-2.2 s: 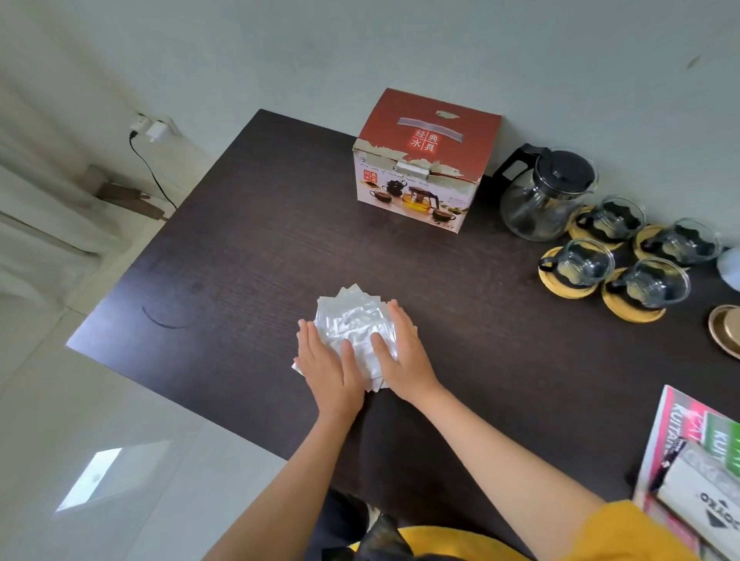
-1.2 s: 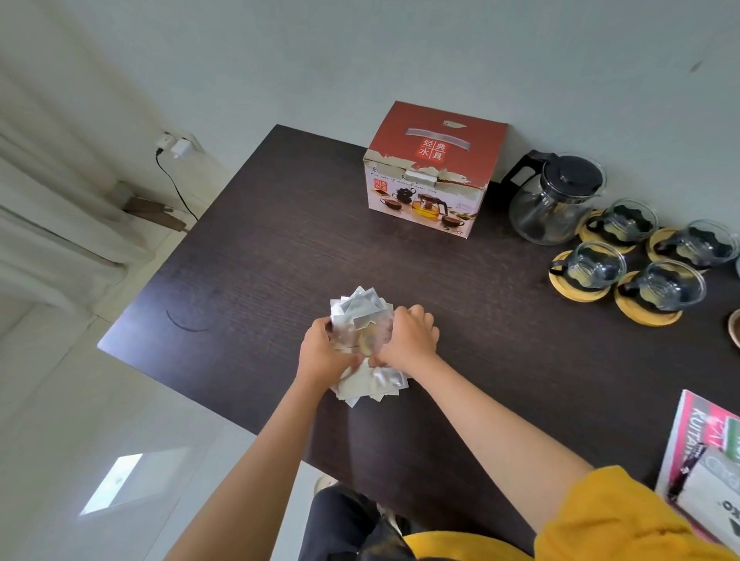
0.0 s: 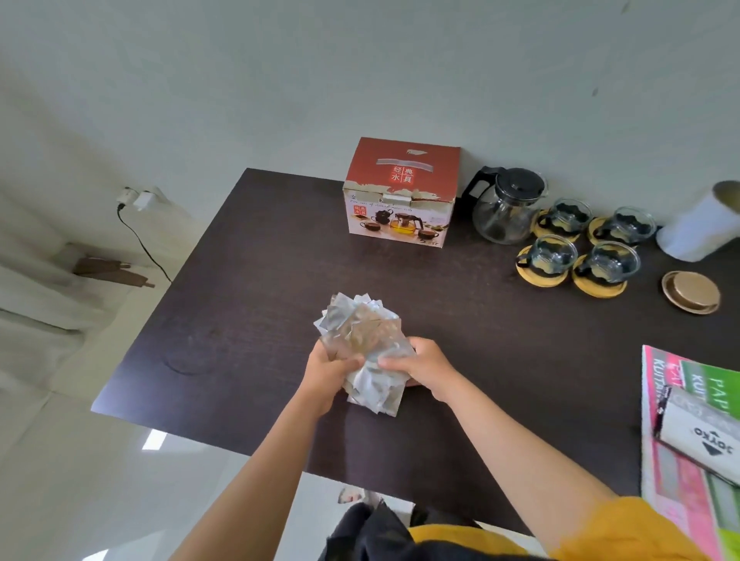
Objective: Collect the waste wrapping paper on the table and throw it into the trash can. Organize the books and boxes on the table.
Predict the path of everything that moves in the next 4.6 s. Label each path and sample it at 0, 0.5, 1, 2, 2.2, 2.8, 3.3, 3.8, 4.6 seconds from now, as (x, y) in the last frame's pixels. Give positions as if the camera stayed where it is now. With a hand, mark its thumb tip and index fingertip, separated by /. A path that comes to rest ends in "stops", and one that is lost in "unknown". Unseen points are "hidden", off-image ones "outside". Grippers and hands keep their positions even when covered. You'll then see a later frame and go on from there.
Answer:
bunch of silver foil wrappers: (365, 350) (418, 335) (501, 401) outside outside outside outside outside hidden
green receipt book: (723, 405) (723, 405) (723, 405) (723, 405) (723, 405) (723, 405) (723, 405) (723, 405) outside
left hand: (364, 366)/(357, 347) (394, 368)/(401, 337) (515, 426)/(520, 380) outside outside outside outside outside (665, 529)/(639, 496)
right hand: (379, 365)/(387, 356) (406, 353)/(416, 345) (530, 443)/(539, 428) outside outside outside outside outside outside

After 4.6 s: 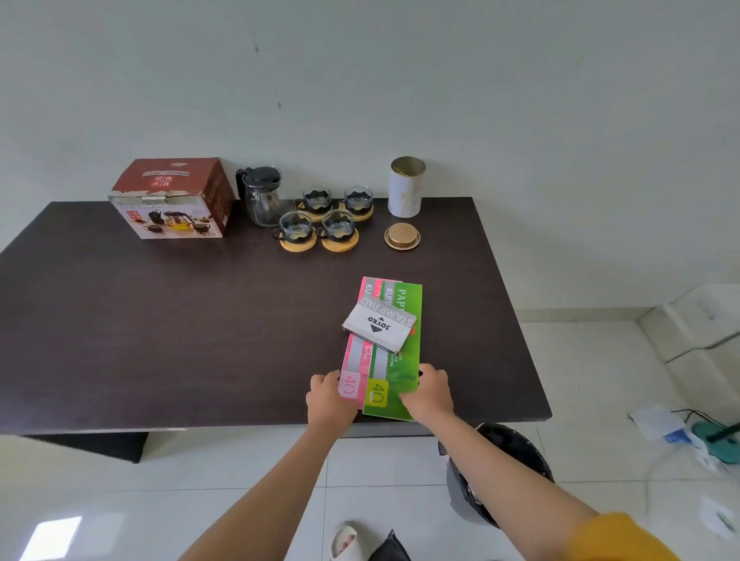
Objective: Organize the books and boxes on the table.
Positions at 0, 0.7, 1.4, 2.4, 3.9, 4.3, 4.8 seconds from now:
green receipt book: (398, 353) (377, 348) stops
gray Joyko stamp pad box: (379, 324) (363, 317) (356, 318) (358, 316) (380, 301) stops
left hand: (351, 392)/(345, 378) (348, 400)/(346, 374) (337, 398)/(343, 371) (342, 388)/(339, 367) (363, 294)/(365, 292) stops
right hand: (400, 395)/(411, 377) (383, 392)/(391, 363) (376, 388)/(388, 358) (374, 380)/(394, 358) (398, 299)/(399, 305) (395, 301)/(393, 306) (390, 304)/(385, 301)

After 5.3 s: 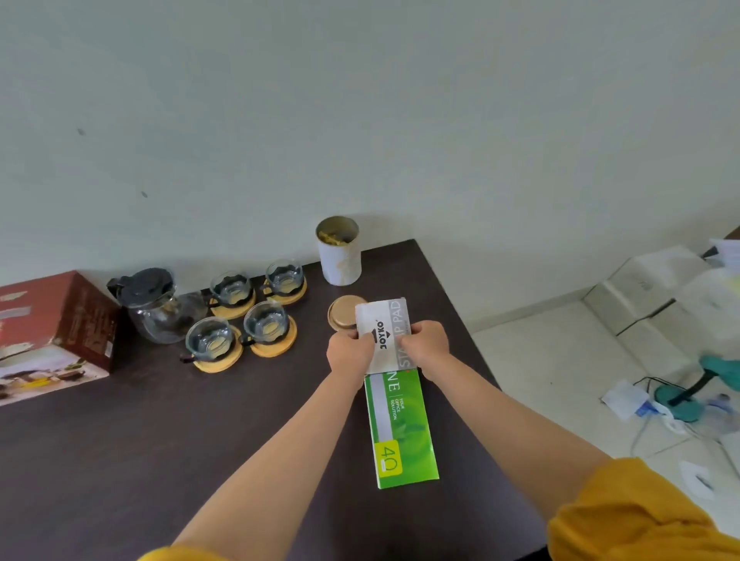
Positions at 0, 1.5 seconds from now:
green receipt book: (397, 397) (413, 291)
gray Joyko stamp pad box: (385, 335) (399, 252)
left hand: (368, 338)/(370, 346) (424, 341)/(406, 321)
right hand: (398, 340)/(397, 343) (435, 335)/(435, 307)

